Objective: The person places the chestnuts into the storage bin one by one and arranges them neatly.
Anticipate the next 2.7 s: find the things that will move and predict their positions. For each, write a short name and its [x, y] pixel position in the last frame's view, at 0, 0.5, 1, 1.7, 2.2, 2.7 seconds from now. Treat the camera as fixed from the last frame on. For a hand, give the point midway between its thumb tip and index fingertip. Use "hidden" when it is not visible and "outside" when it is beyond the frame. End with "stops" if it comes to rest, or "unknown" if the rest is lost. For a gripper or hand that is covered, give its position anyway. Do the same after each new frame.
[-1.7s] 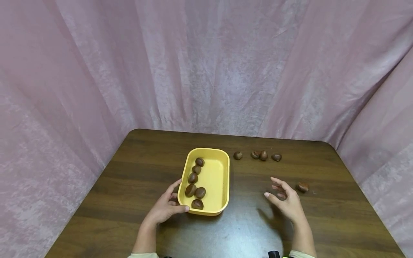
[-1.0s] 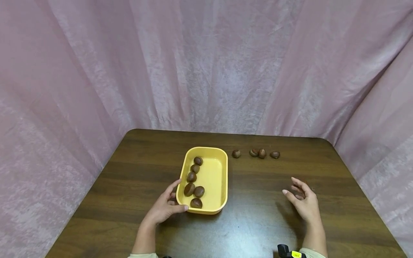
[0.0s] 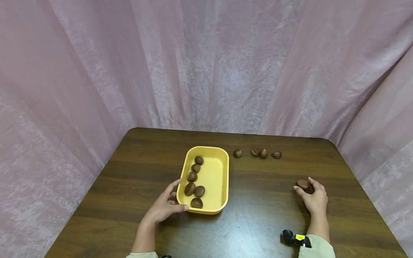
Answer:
brown chestnut: [303, 184] [303, 184] [291, 181] [264, 171] [245, 165] [227, 162]
right hand: [300, 182] [300, 182] [287, 178] [261, 170] [242, 164] [224, 161]

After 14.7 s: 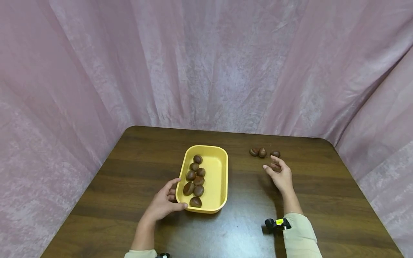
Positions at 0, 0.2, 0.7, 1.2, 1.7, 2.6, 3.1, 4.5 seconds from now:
brown chestnut: [276, 154] [276, 154] [276, 154] [276, 154] [276, 154] [273, 155] [260, 156] [221, 151]
right hand: [265, 161] [269, 160] [276, 153] [275, 149] [273, 152] [270, 153] [258, 154] [218, 151]

